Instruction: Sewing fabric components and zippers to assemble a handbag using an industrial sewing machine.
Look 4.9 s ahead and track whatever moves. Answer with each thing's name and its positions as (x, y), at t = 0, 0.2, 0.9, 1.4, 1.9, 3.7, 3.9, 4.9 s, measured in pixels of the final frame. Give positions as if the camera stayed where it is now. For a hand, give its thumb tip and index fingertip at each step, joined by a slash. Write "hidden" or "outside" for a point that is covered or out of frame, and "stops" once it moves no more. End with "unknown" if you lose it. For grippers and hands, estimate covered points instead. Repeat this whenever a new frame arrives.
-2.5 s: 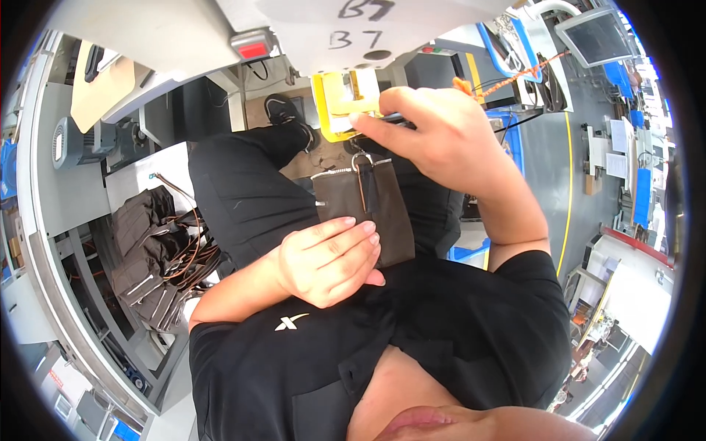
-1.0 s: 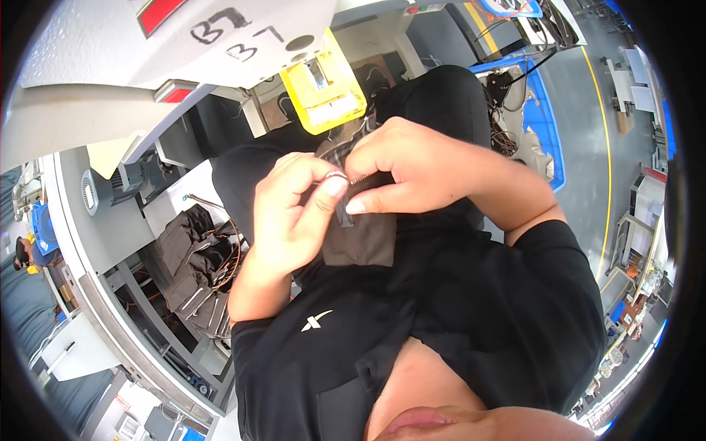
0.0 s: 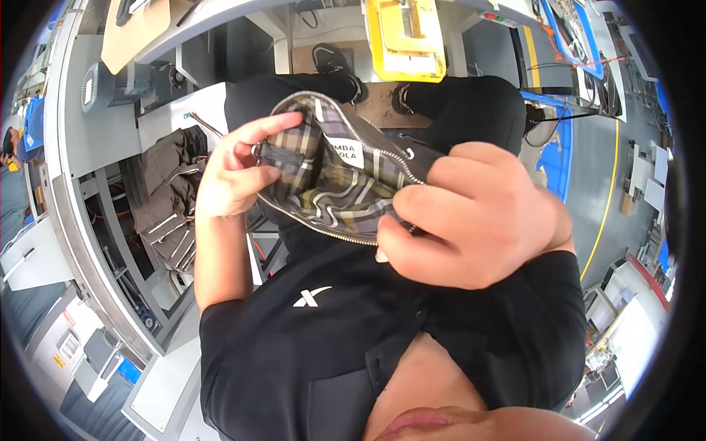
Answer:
brown zippered pouch with plaid lining: (342, 171) (353, 178) (322, 155) (266, 157) (269, 157) (157, 218) (156, 183) hidden
left hand: (275, 178)/(296, 120) (277, 185)/(300, 119) (256, 144)/(243, 118) (219, 196)/(223, 177) (220, 163)/(222, 147) (164, 206)/(149, 221) (162, 182)/(149, 186) (198, 117)/(196, 119)
right hand: (407, 235)/(409, 224) (416, 251)/(422, 238) (413, 213)/(395, 200) (316, 179)/(316, 160) (317, 158)/(296, 142) unknown

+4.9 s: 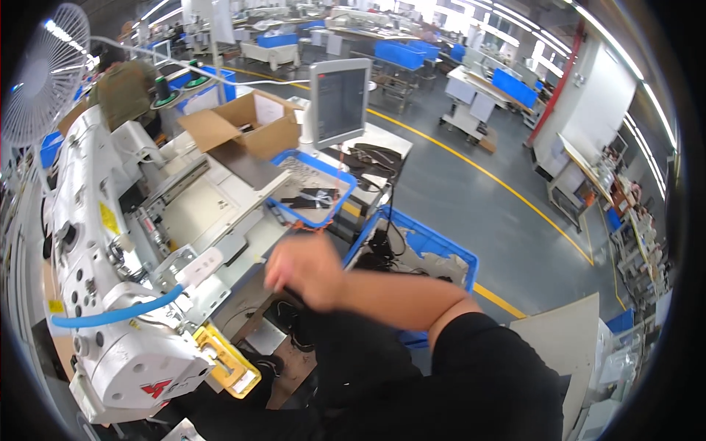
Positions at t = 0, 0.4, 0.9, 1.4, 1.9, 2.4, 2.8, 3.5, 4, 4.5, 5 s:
short dark leather strip: hidden hidden hidden (306, 179) (279, 396) (271, 414) (291, 431) (274, 421) (287, 430) (279, 424) (284, 420)
left hand: outside outside (207, 434)/(200, 432) (224, 421)/(211, 416) (290, 426)/(290, 420) (244, 423)/(255, 423) (255, 418)/(266, 420) (283, 428)/(266, 409) outside/(284, 421) (297, 434)/(271, 418) (301, 426)/(272, 413)
right hand: (279, 262)/(278, 282) (311, 177)/(315, 178) (310, 200)/(313, 193) (309, 171)/(312, 158) (274, 377)/(271, 366) (292, 421)/(272, 413) (307, 436)/(284, 434) (288, 428)/(284, 408) (293, 432)/(287, 414) (280, 411)/(300, 425) (283, 406)/(309, 417)

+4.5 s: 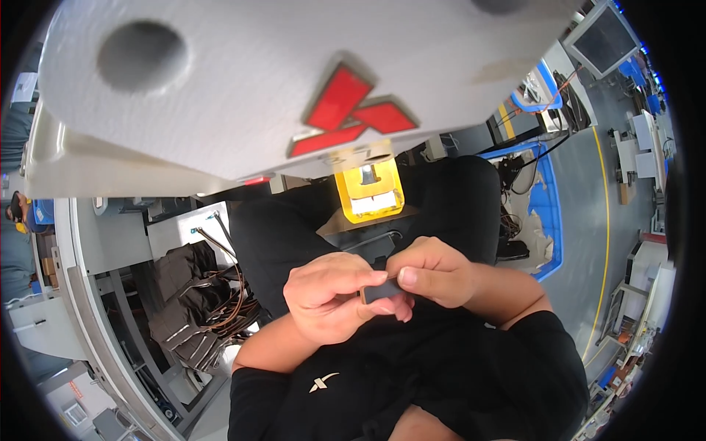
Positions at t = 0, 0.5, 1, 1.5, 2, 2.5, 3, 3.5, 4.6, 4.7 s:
short dark leather strip: (382, 291) (391, 288) (384, 282) (390, 255) (388, 168) (378, 141) hidden hidden hidden hidden
left hand: (396, 319)/(382, 278) (404, 309)/(388, 273) (400, 303)/(380, 268) (388, 290)/(368, 265) (378, 243)/(362, 214) (345, 205)/(360, 178) (341, 214)/(366, 176) (345, 209)/(361, 173) stops
right hand: (401, 275)/(399, 304) (409, 271)/(417, 300) (406, 261)/(408, 295) (406, 257)/(392, 237) (393, 151)/(397, 143) (352, 146)/(356, 133) (367, 143)/(368, 132) (378, 139)/(361, 128) (377, 147)/(361, 137) (378, 147)/(365, 135)

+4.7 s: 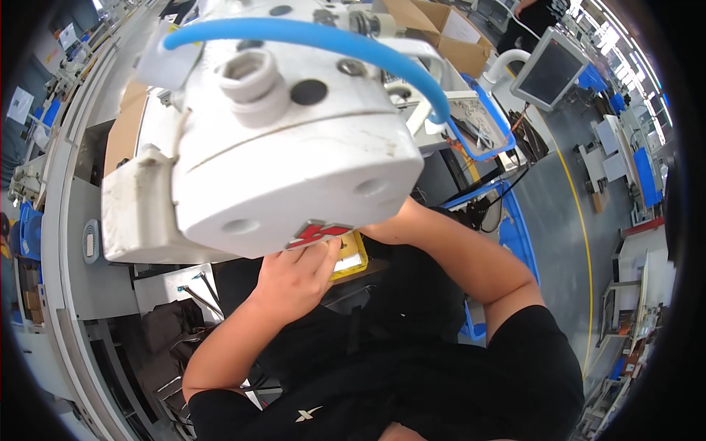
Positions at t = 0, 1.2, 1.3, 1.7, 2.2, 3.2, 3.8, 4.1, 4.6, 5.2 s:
short dark leather strip: hidden hidden hidden hidden hidden hidden (326, 203) (326, 203) (302, 211) (304, 209)
small metal ring: hidden hidden hidden hidden hidden hidden (475, 95) (322, 179) hidden hidden
left hand: (325, 268)/(336, 238) (331, 277)/(328, 253) (332, 274)/(327, 250) (333, 255)/(322, 233) (338, 260)/(330, 243) (342, 288)/(317, 238) (337, 292)/(312, 239) (329, 292)/(304, 239) stops
right hand: (344, 216)/(333, 207) (365, 234)/(362, 230) (368, 240)/(357, 233) (381, 249)/(354, 227) (370, 262)/(357, 243) (479, 120)/(483, 117) (472, 105)/(473, 99) (340, 176)/(329, 167) (318, 179)/(309, 175) (473, 147)/(473, 144)

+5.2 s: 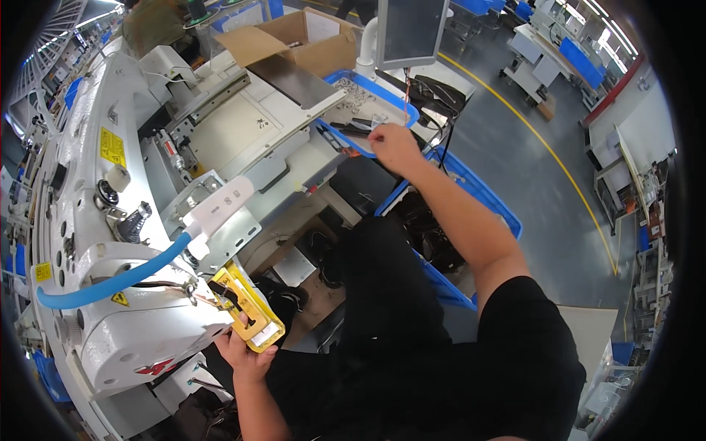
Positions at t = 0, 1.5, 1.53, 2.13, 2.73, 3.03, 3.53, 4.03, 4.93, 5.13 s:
brown zippered pouch with plaid lining: hidden (409, 232) (408, 232) (405, 224) (430, 191) (321, 318) (330, 375) (307, 375) (350, 394) (353, 397)
left hand: (280, 352)/(240, 313) (201, 356)/(192, 352) (200, 357)/(191, 353) (198, 358)/(187, 357) (313, 323)/(329, 303) (280, 306)/(335, 285) (356, 386)/(330, 362) (338, 383)/(282, 379) (325, 400)/(324, 386) (331, 426)/(350, 412)
right hand: (370, 144)/(371, 140) (422, 233)/(426, 238) (419, 237)/(423, 243) (413, 223)/(414, 229) (469, 252)/(471, 255) (470, 351)/(472, 339) (347, 341)/(327, 327) (324, 359)/(316, 342) (318, 380)/(325, 366) (311, 381)/(316, 368)

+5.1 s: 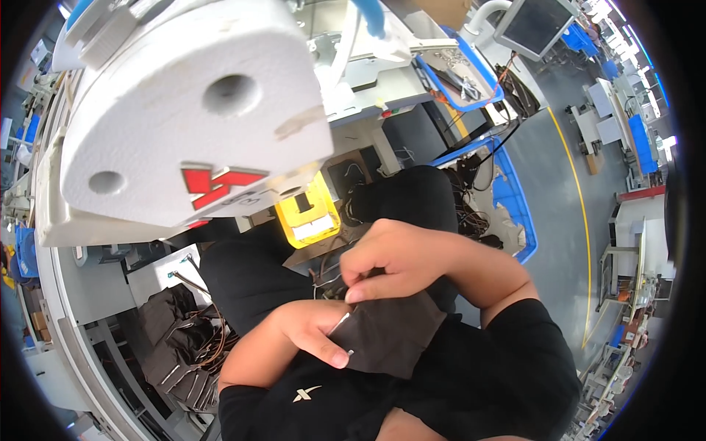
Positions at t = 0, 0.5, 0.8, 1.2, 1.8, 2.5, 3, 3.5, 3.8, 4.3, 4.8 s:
brown zippered pouch with plaid lining: (386, 331) (384, 286) (374, 273) (373, 273) (379, 282) (365, 263) (390, 276) (395, 274) (383, 290) (359, 315) (342, 292)
left hand: (347, 361)/(367, 350) (347, 303)/(391, 266) (369, 287)/(384, 253) (356, 290)/(380, 251) (388, 297)/(398, 279) (366, 288)/(380, 239) (381, 311)/(400, 279) (396, 314)/(413, 295) (360, 290)/(360, 289) (345, 324)/(332, 306) (311, 279)/(301, 272)
right hand: (351, 298)/(359, 284) (405, 275)/(395, 248) (391, 275)/(381, 233) (389, 259)/(384, 229) (377, 260)/(385, 256) (391, 244)/(390, 225) (391, 263)/(395, 248) (395, 244)/(406, 243) (395, 257)/(390, 231) (373, 309)/(365, 291) (349, 262)/(352, 251)

